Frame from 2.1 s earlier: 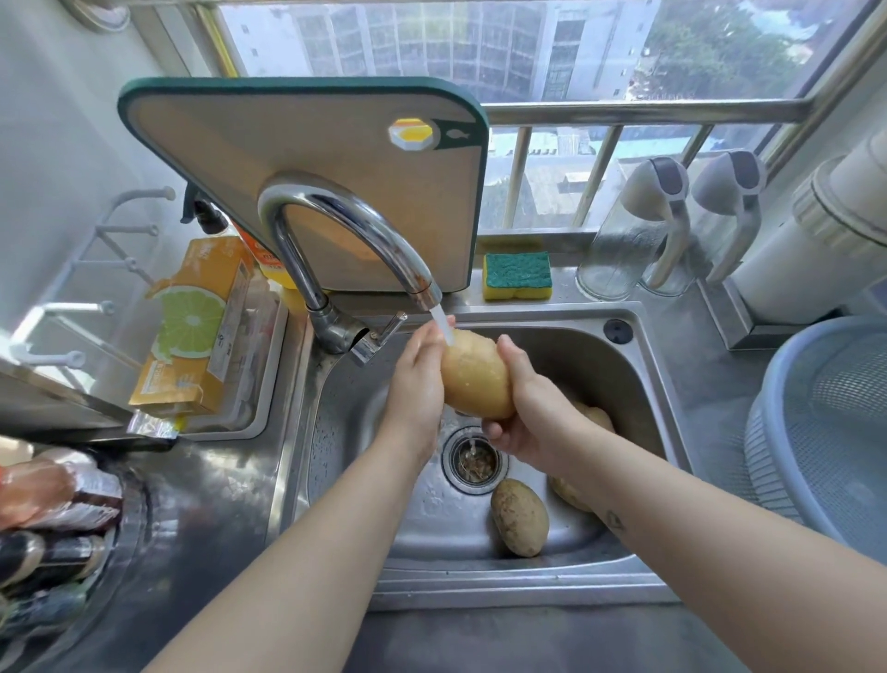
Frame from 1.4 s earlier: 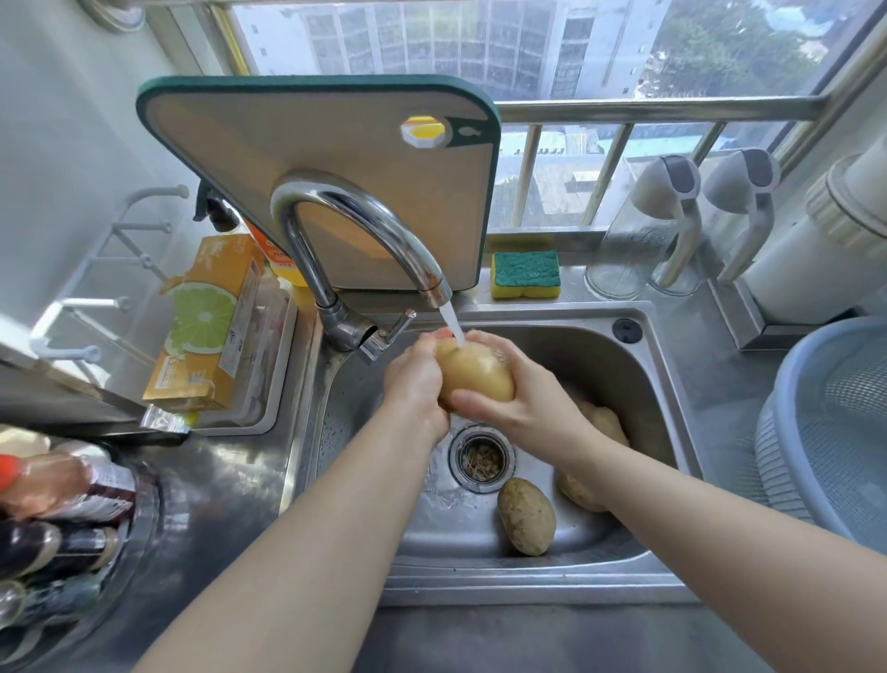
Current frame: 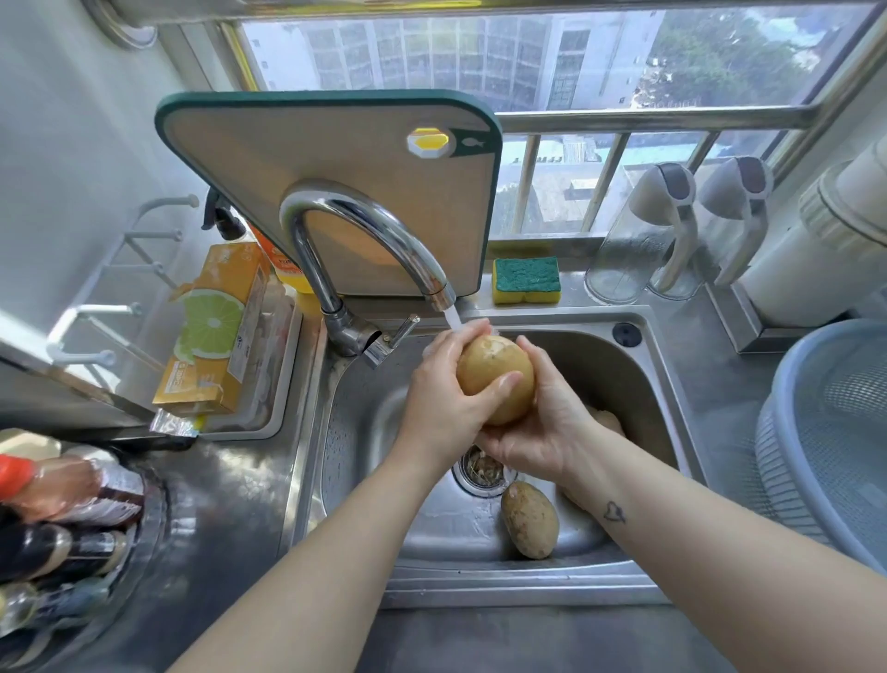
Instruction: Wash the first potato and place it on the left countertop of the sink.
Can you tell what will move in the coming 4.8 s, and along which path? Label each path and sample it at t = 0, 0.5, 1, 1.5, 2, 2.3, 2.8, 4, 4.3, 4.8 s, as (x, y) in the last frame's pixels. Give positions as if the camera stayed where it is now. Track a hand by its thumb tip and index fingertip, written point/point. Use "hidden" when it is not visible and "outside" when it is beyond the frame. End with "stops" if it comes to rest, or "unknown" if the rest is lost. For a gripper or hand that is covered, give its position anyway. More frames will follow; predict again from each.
large round yellow potato: (495, 377) (488, 377) (475, 366) (465, 365) (479, 377) (478, 376) (462, 378) (475, 371) (452, 444) (370, 454)
left hand: (519, 378)/(496, 320) (468, 331)/(482, 338) (481, 347)/(455, 321) (417, 334)/(450, 350) (443, 347)/(458, 348) (490, 352)/(465, 332) (407, 353)/(437, 364) (430, 335)/(492, 407) (460, 429)/(423, 380) (401, 475)/(341, 421)
right hand: (509, 331)/(460, 373) (492, 341)/(450, 365) (482, 324)/(453, 361) (435, 376)/(459, 319) (488, 338)/(472, 340) (497, 344)/(480, 356) (475, 321)/(460, 340) (478, 313)/(475, 320) (451, 393)/(454, 416) (415, 409)/(419, 419)

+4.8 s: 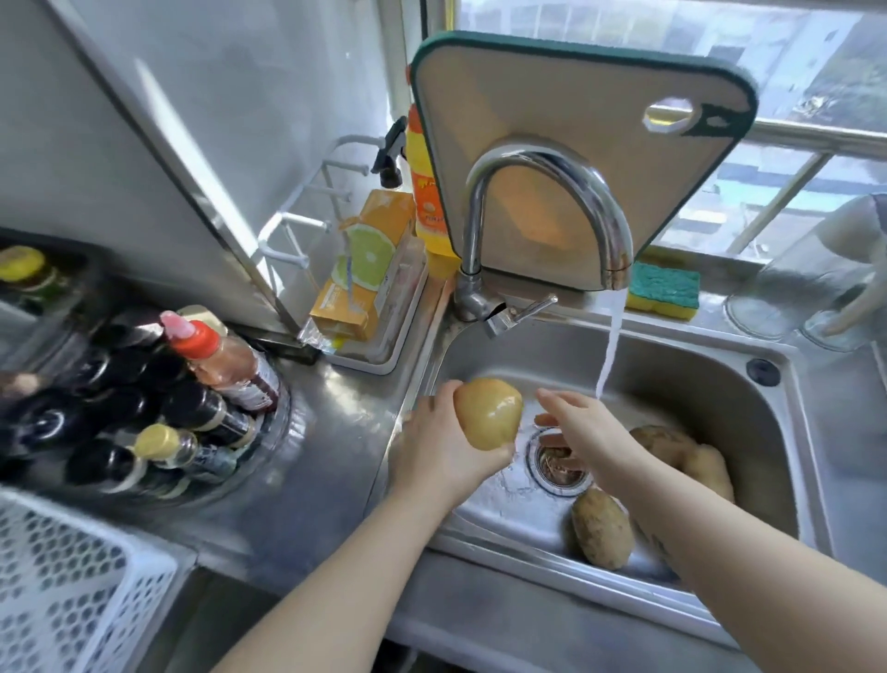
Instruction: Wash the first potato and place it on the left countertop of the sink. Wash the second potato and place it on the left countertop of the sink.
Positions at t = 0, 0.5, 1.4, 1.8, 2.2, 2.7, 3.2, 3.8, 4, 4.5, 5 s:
large round yellow potato: (486, 413) (373, 394) stops
oblong brown-speckled potato: (601, 527) (601, 527) (602, 532) (603, 537) (602, 443) (591, 422) (567, 404) (580, 392) (599, 402) (608, 387) (602, 397)
left hand: (513, 441)/(461, 376) (406, 412)/(340, 376) (536, 468)/(540, 446) (533, 458)/(538, 441) (585, 428)/(577, 417) (588, 392)/(589, 398) (594, 380)/(574, 378) (565, 349)/(580, 356) (575, 352)/(587, 355) (613, 348)/(598, 347) (579, 333)/(614, 363)
right hand: (537, 384)/(530, 396) (500, 412)/(496, 419) (577, 511)/(595, 486) (579, 526)/(594, 495) (583, 430)/(595, 432) (604, 371)/(592, 370) (570, 359)/(567, 365) (586, 358)/(575, 357) (593, 362)/(581, 376) (630, 372)/(605, 363) (612, 342)/(597, 364)

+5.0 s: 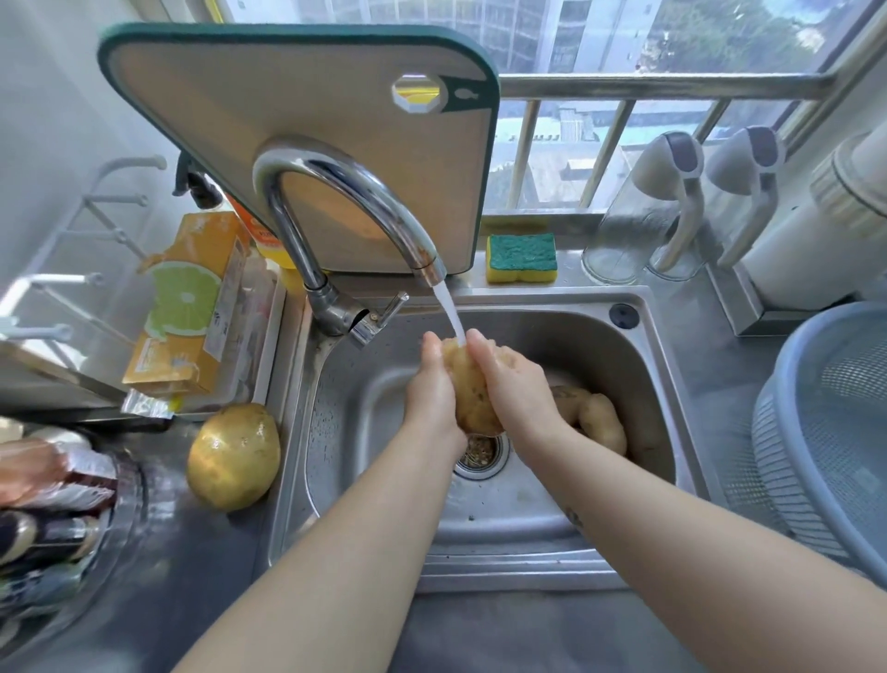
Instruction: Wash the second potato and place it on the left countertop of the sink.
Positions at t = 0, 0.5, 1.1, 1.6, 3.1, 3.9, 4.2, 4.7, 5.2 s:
oblong brown-speckled potato: (470, 387) (471, 380) (477, 382) (474, 369) (470, 355) (464, 360) stops
left hand: (436, 327)/(477, 349) (469, 331)/(465, 333) (463, 341)/(467, 327) (466, 326)/(475, 311) (468, 345)/(486, 315) (441, 311)/(469, 307) (438, 324)/(463, 328) (467, 331)/(443, 313) (425, 326)/(446, 329)
right hand: (464, 331)/(458, 355) (489, 352)/(478, 332) (489, 335)/(468, 356) (493, 320)/(471, 343) (481, 301)/(464, 329) (486, 309)/(464, 324) (425, 374)/(452, 320) (482, 320)/(453, 335) (455, 317)/(455, 318)

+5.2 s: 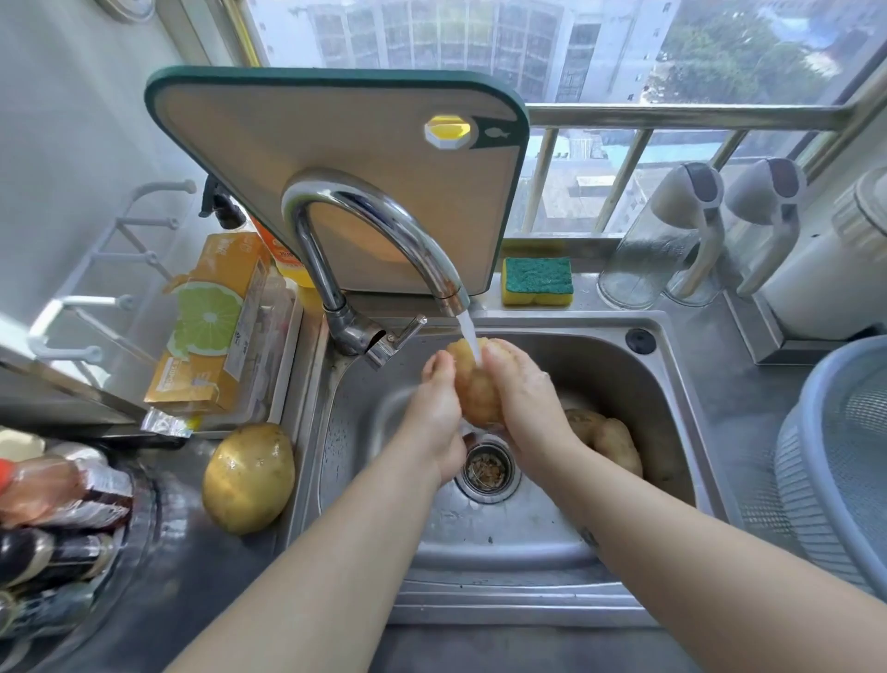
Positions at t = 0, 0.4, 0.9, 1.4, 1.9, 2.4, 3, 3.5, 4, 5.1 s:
oblong brown-speckled potato: (475, 383) (480, 383) (488, 393) (494, 401) (496, 397) (499, 387) (467, 395) (456, 395) (450, 390) (464, 407)
left hand: (443, 350)/(462, 353) (479, 356)/(449, 336) (493, 374)/(459, 338) (458, 348)/(467, 332) (474, 346)/(476, 340) (477, 354)/(474, 334) (433, 363)/(445, 357) (438, 359)/(429, 357) (428, 360)/(426, 353) (433, 380)/(461, 373)
right hand: (474, 343)/(473, 342) (510, 353)/(481, 356) (521, 348)/(486, 361) (472, 366)/(457, 364) (490, 347)/(467, 362) (519, 352)/(491, 392) (452, 416)/(471, 352) (478, 349)/(463, 362) (483, 355)/(457, 367) (465, 368)/(450, 360)

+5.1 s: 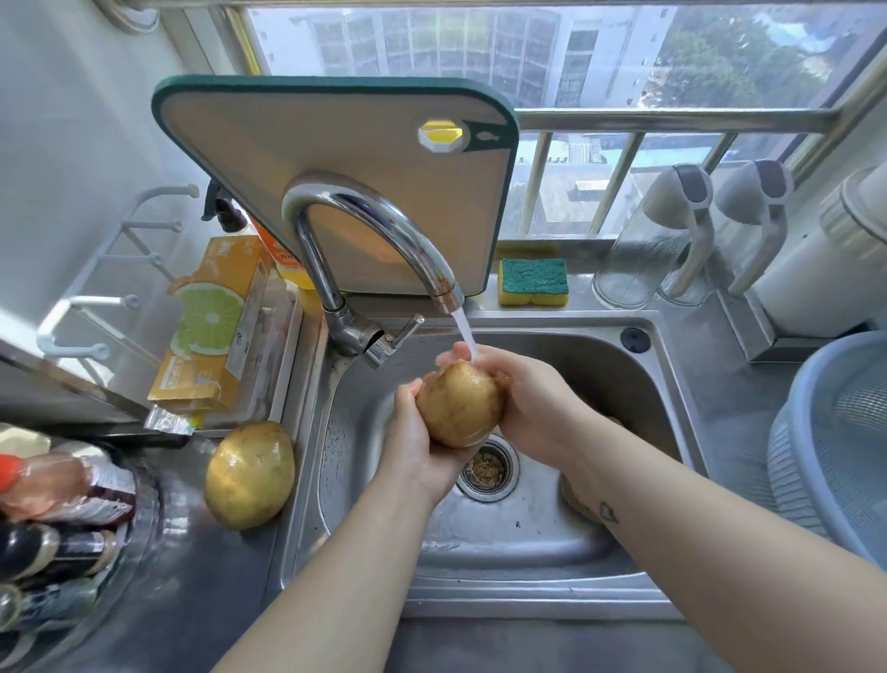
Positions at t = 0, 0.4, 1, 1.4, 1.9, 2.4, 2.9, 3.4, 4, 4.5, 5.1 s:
oblong brown-speckled potato: (460, 404) (477, 399) (463, 390) (465, 387) (467, 393) (476, 397) (469, 389) (469, 397) (466, 404) (474, 398) (477, 400)
left hand: (430, 378)/(457, 372) (458, 354)/(472, 368) (455, 354)/(481, 361) (451, 352)/(476, 359) (451, 354)/(473, 367) (460, 355)/(478, 360) (471, 365)/(508, 374) (493, 366)/(468, 358) (434, 355)/(473, 375) (440, 342)/(474, 368) (444, 341)/(474, 366)
right hand: (461, 365)/(447, 358) (479, 353)/(462, 339) (452, 355)/(443, 350) (445, 365)/(446, 344) (459, 383)/(444, 347) (470, 347)/(447, 358) (451, 387)/(454, 360) (491, 347)/(464, 353) (464, 355)/(442, 359) (460, 378)/(449, 350) (463, 372)/(446, 349)

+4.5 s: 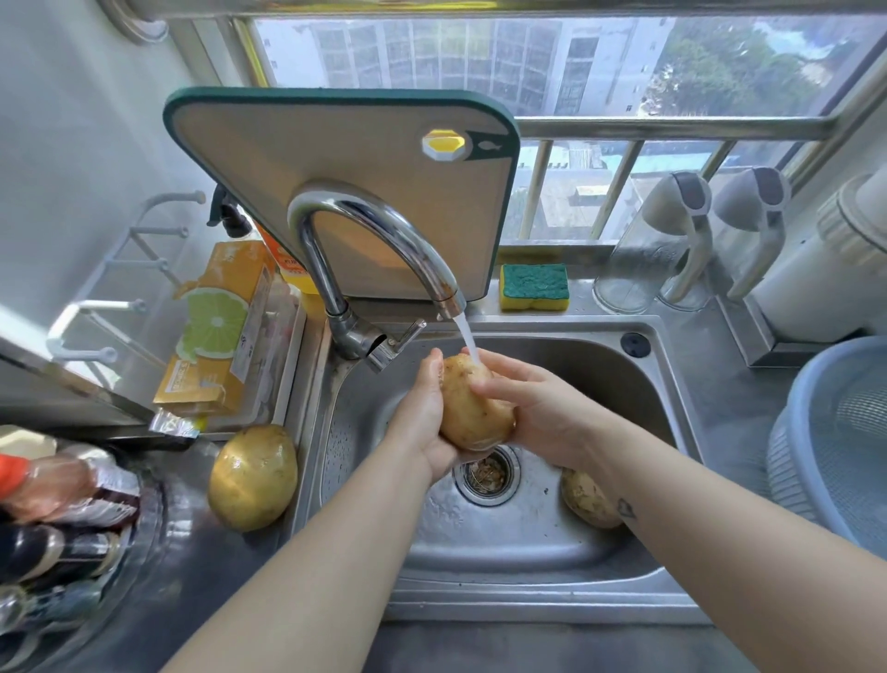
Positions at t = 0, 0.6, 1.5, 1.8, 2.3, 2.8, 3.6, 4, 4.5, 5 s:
left hand: (442, 346)/(476, 372) (446, 346)/(476, 370) (443, 343)/(468, 362) (434, 343)/(469, 371) (462, 360)/(463, 373) (430, 362)/(459, 372) (430, 363)/(465, 374) (452, 361)/(460, 362) (460, 352)/(464, 351) (453, 350)/(458, 364)
right hand: (462, 382)/(450, 354) (465, 376)/(448, 353) (470, 375)/(444, 354) (449, 378)/(441, 352) (470, 369)/(447, 363) (460, 344)/(440, 368) (452, 373)/(460, 342) (464, 367)/(455, 351) (462, 360)/(464, 342) (455, 353)/(451, 345)

